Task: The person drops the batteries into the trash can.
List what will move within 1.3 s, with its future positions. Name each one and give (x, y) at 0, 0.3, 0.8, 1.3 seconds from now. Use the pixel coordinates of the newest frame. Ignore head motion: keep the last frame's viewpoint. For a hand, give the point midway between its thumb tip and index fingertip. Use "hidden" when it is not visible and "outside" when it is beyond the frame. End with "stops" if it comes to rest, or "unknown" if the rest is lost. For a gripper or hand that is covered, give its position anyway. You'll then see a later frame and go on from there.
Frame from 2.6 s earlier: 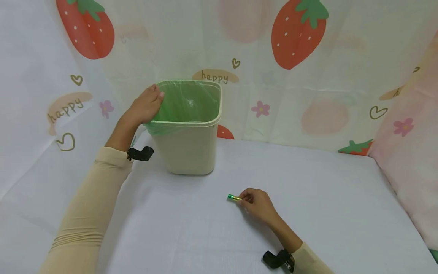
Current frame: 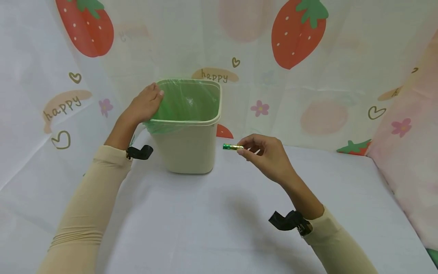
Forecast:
green and yellow battery: (232, 147) (228, 132) (217, 110) (209, 106)
right hand: (234, 149) (231, 135) (220, 113) (211, 104)

